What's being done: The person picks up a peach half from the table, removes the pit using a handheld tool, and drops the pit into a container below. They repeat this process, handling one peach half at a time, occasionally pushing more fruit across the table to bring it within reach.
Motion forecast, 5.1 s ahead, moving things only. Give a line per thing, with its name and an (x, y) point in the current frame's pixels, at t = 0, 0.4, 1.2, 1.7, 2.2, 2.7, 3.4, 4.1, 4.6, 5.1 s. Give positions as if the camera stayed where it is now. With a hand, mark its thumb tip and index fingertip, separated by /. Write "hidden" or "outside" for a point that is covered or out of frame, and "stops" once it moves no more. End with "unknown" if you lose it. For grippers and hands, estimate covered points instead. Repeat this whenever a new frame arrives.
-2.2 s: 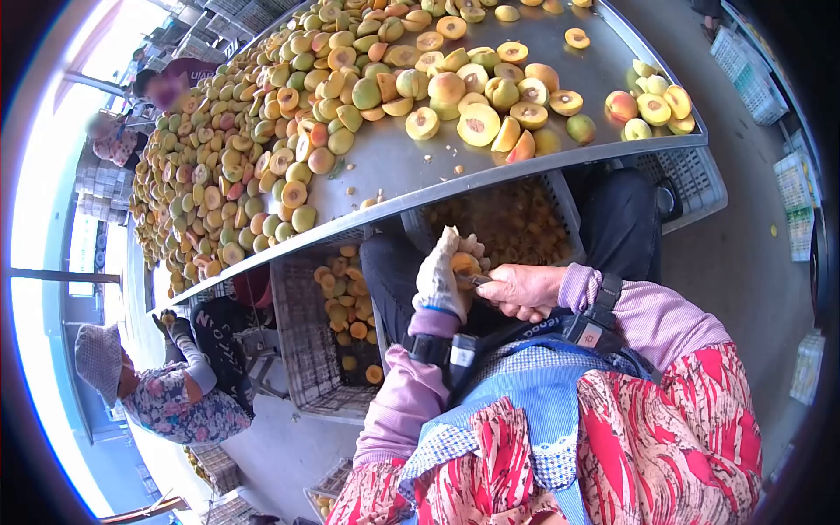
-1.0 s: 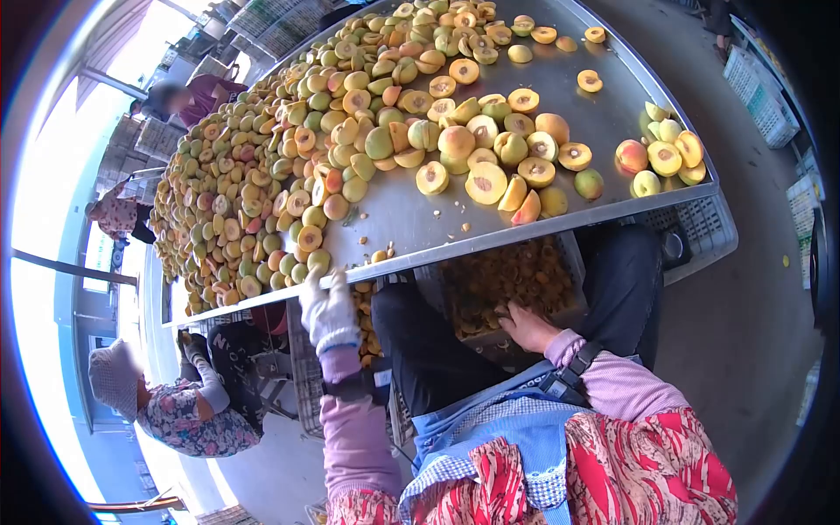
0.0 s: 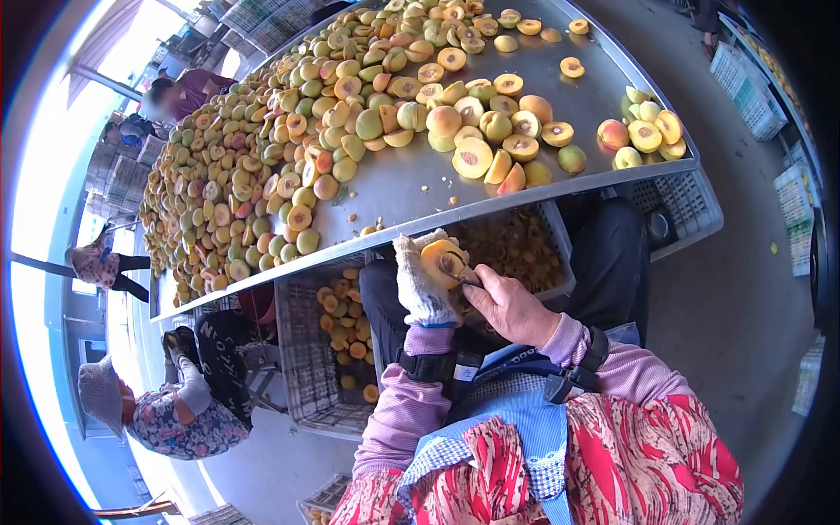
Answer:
metal loop pitting tool: (458, 270) (461, 273) (472, 282) (468, 293) (460, 300) (476, 293) (495, 253) (515, 206) (481, 214) (477, 254)
yellow peach half: (442, 261) (447, 263) (462, 269) (457, 279) (457, 284) (464, 277) hidden hidden hidden hidden
large yellow peach half: (472, 157) (472, 157) (472, 157) (472, 157) (472, 157) (472, 157) (472, 157) (475, 168) (471, 191) (463, 248)
left hand: (400, 241)/(440, 234) (398, 251)/(437, 237) (434, 233)/(468, 249) (422, 250)/(451, 253) (422, 252)/(454, 255) (428, 252)/(460, 253) (305, 258)/(288, 260) (470, 166)/(451, 153) (439, 183)/(464, 170) (425, 241)/(443, 218)
right hand: (465, 291)/(473, 284) (466, 293)/(474, 289) (474, 293)/(469, 289) (469, 301)/(469, 294) (467, 302)/(476, 323) (483, 307)/(494, 294) (509, 303)/(514, 288) (516, 228)/(514, 232) (491, 229)/(488, 219) (485, 271)/(488, 267)

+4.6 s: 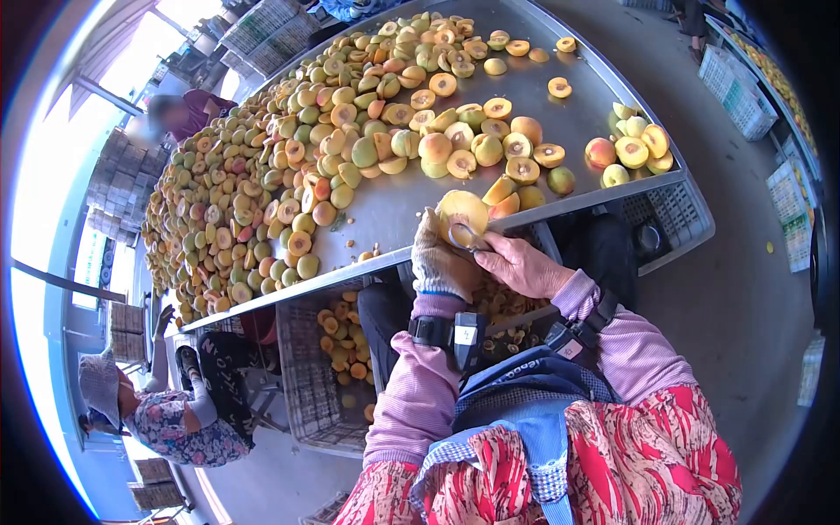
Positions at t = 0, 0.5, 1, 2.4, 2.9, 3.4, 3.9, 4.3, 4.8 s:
metal loop pitting tool: (470, 240) (467, 278) (454, 284) (464, 298) (477, 311) (476, 314) (477, 314) (471, 326) (459, 328)
large yellow peach half: (461, 218) (453, 273) (447, 277) (452, 295) (465, 310) (469, 306) (464, 309) stops
left hand: (430, 211)/(454, 198) (418, 268)/(435, 244) (415, 270)/(423, 252) (428, 257)/(444, 258) (448, 270)/(461, 272) (450, 271)/(462, 267) (449, 275)/(470, 274) (461, 284)/(467, 286) (455, 289)/(459, 286)
right hand: (479, 254)/(477, 244) (475, 294)/(479, 289) (456, 300)/(460, 299) (464, 316)/(470, 307) (480, 329)/(486, 313) (476, 328)/(479, 341) (482, 327)/(485, 326) (466, 337)/(470, 322) (459, 333)/(469, 352)

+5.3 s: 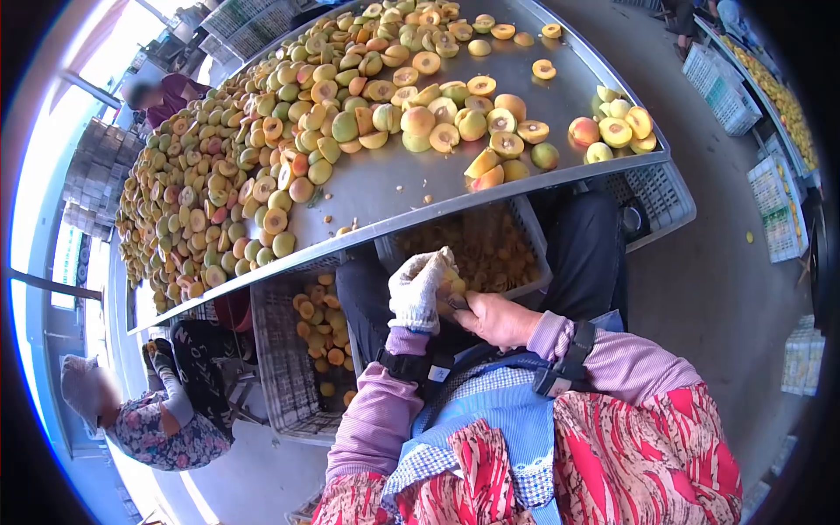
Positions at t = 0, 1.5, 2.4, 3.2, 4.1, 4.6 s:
metal loop pitting tool: (457, 302) (465, 266) (481, 258) hidden (470, 258) (492, 237)
large yellow peach half: (450, 286) (454, 257) hidden hidden hidden hidden
bunch of peach halves: (357, 125) (357, 125) (357, 125) (406, 148) (447, 142) (427, 160)
left hand: (438, 259)/(444, 257) (422, 234)/(433, 235) (283, 221)/(266, 222) (394, 131)/(396, 111) (463, 145)/(464, 111) (384, 170)/(432, 173)
right hand: (452, 316)/(463, 323) (477, 280)/(484, 273) (479, 269)/(492, 262) (468, 257)/(475, 250) (479, 271)/(485, 270) (498, 256)/(499, 262)

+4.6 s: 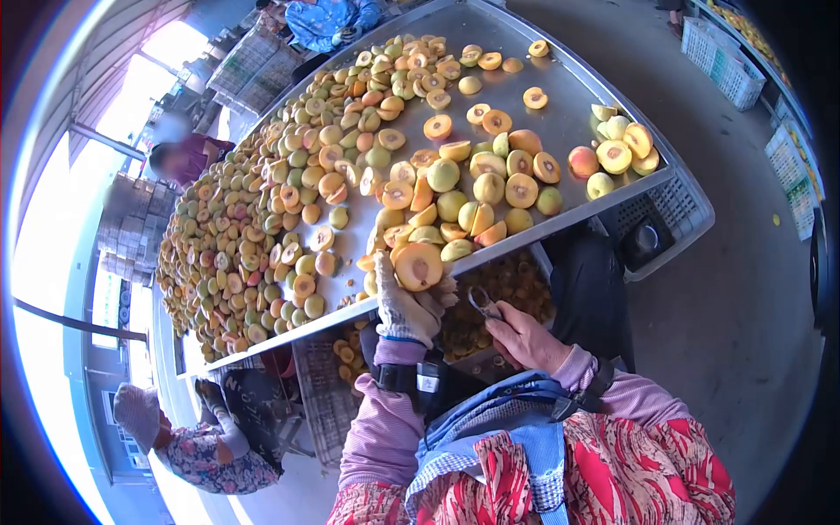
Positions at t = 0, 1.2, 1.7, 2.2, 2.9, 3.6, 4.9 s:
metal loop pitting tool: (484, 304) (469, 315) (481, 331) (465, 358) (445, 339) (453, 334) (452, 363)
orange-yellow peach half: (419, 266) (461, 337) (434, 343) (425, 343) (437, 335) (443, 329) (444, 343)
left hand: (379, 256)/(426, 248) (475, 353)/(450, 313) (411, 335)/(440, 317) (401, 331)/(421, 314) (413, 318)/(427, 304) (420, 313)/(433, 300) (424, 318)/(440, 315)
right hand: (489, 323)/(494, 326) (473, 341)/(472, 337) (485, 346)/(485, 347) (469, 368)/(474, 359) (449, 354)/(459, 348) (453, 350)/(462, 343) (451, 359)/(466, 379)

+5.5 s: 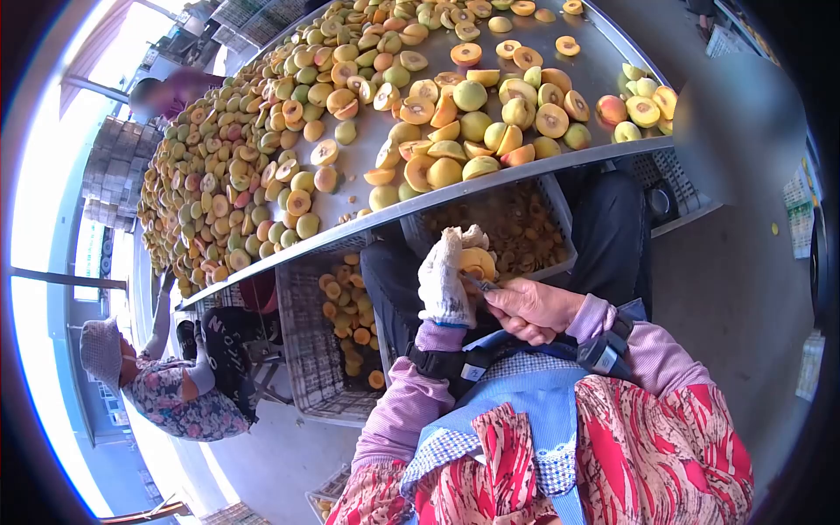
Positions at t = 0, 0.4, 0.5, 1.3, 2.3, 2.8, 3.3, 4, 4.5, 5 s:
metal loop pitting tool: (480, 283) (485, 264) (479, 255) (484, 216) (469, 261) (480, 273) (510, 261) (511, 238) (471, 239) (475, 245)
orange-yellow peach half: (475, 266) (468, 252) (458, 253) hidden hidden hidden hidden hidden hidden hidden
small orange peach half: (379, 176) (379, 176) (379, 176) (380, 179) (457, 252) (462, 258) (495, 241) hidden hidden hidden
pale yellow-green peach half: (383, 198) (383, 198) (383, 198) (383, 198) (383, 198) (383, 198) (383, 198) (384, 192) (396, 205) (459, 238)
left hand: (446, 237)/(469, 234) (438, 232)/(462, 230) (423, 237)/(445, 234) (384, 178)/(367, 155) (425, 224)/(451, 226) (443, 220)/(461, 229) (487, 205)/(504, 215) (386, 190)/(377, 180) (368, 200)/(397, 185) (432, 223)/(458, 209)
right hand: (488, 293)/(501, 317) (489, 269)/(503, 258) (485, 266)/(500, 259) (488, 232)/(492, 226) (474, 274)/(481, 283) (479, 266)/(492, 291) (517, 256)/(525, 287) (510, 251)/(514, 260) (478, 254)/(478, 267) (475, 261)/(475, 254)

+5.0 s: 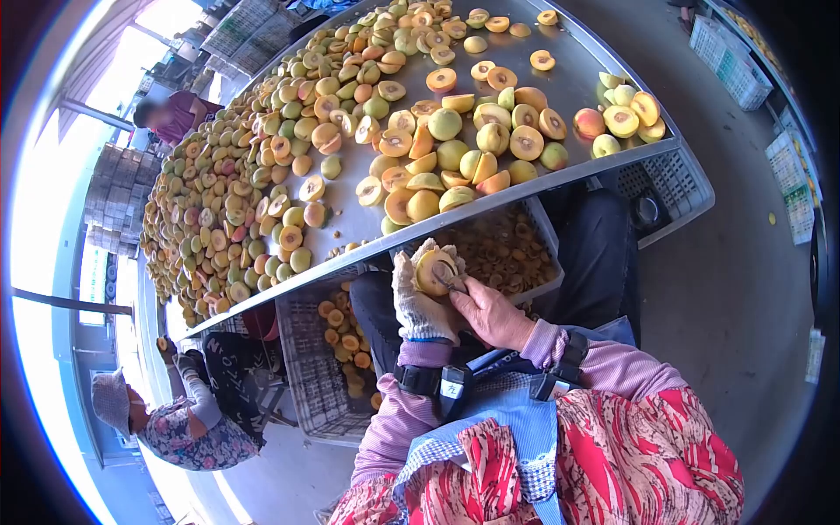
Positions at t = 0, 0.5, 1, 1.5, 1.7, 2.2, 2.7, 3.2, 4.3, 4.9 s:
metal loop pitting tool: (450, 278) (449, 281) (441, 278) (443, 283) (436, 301) (447, 309) (432, 300) hidden hidden hidden
pale yellow-green peach half: (436, 272) (436, 275) (429, 270) (416, 279) (417, 296) (433, 304) (423, 290) hidden hidden hidden
yellow-green peach half: (392, 224) (392, 224) (392, 224) (392, 224) (392, 224) (392, 224) (392, 224) (392, 224) (392, 224) (372, 231)
left hand: (407, 260)/(432, 244) (405, 256)/(430, 249) (397, 258)/(420, 239) (380, 272)/(406, 250) (368, 279)/(420, 267) (393, 261)/(447, 285) (392, 260)/(419, 258) (471, 294)/(472, 292) (316, 254)/(294, 255) (358, 225)/(361, 216)
right hand: (450, 294)/(452, 285) (452, 296)/(450, 289) (443, 298)/(451, 288) (448, 298)/(447, 308) (443, 319)/(449, 306) (450, 327)/(460, 315) (437, 315)/(438, 324) (465, 322)/(484, 340) (497, 295)/(498, 277) (495, 299)/(499, 290)

